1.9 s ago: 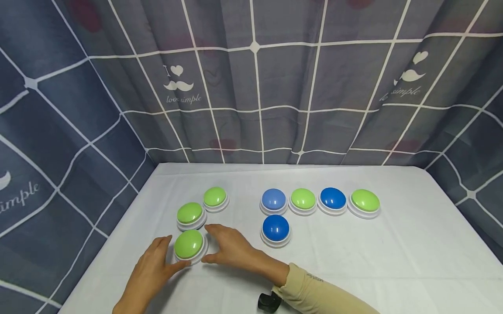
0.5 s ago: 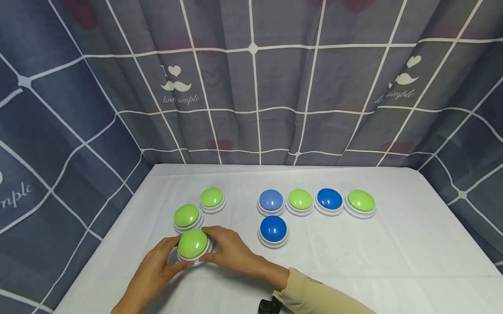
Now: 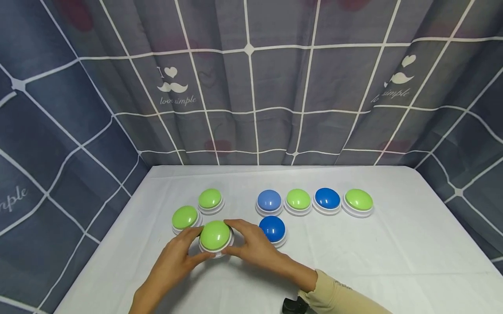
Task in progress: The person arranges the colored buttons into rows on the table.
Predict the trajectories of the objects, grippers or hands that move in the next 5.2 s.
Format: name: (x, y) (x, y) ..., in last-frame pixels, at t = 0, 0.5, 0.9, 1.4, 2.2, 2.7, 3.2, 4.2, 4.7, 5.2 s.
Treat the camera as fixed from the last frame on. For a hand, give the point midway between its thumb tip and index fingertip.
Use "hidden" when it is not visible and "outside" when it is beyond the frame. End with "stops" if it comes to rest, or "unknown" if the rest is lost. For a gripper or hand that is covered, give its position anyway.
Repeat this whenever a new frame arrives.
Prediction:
green button with white base: (215, 236) (255, 225) (287, 222) (308, 223) (306, 227) stops
left hand: (208, 245) (248, 233) (281, 229) (301, 230) (297, 236) (295, 233) (267, 216) (175, 226) stops
right hand: (220, 239) (261, 229) (294, 226) (316, 228) (313, 232) (312, 232) (285, 221) (192, 239) (189, 233) (189, 231)

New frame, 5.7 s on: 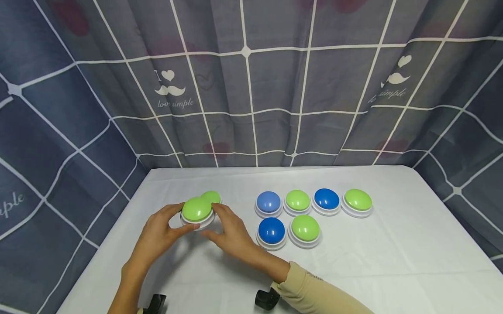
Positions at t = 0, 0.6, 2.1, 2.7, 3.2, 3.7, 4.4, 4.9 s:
green button with white base: (196, 211) (255, 201) (346, 225) (343, 225) (340, 224) (334, 226) stops
left hand: (189, 217) (250, 208) (339, 237) (334, 235) (331, 234) (297, 212) (211, 196) (197, 207)
right hand: (203, 220) (258, 209) (354, 236) (350, 235) (347, 233) (333, 220) (243, 205) (218, 209)

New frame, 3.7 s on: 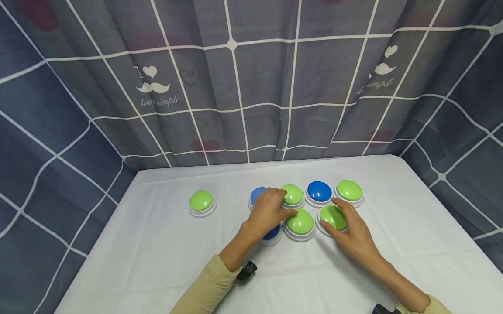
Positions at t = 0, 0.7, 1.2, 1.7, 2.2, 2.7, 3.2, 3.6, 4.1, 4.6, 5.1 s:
green button with white base: (202, 202) (202, 202) (202, 202) (201, 202) (203, 202) (231, 197) (273, 197) (308, 201) (342, 209) (368, 218) (369, 222)
left hand: (291, 207) (202, 196) (188, 208) (194, 209) (197, 208) (225, 205) (268, 204) (301, 207) (334, 216) (357, 227) (359, 232)
right hand: (326, 213) (236, 204) (211, 209) (207, 208) (208, 207) (236, 201) (280, 201) (314, 207) (350, 216) (376, 225) (377, 228)

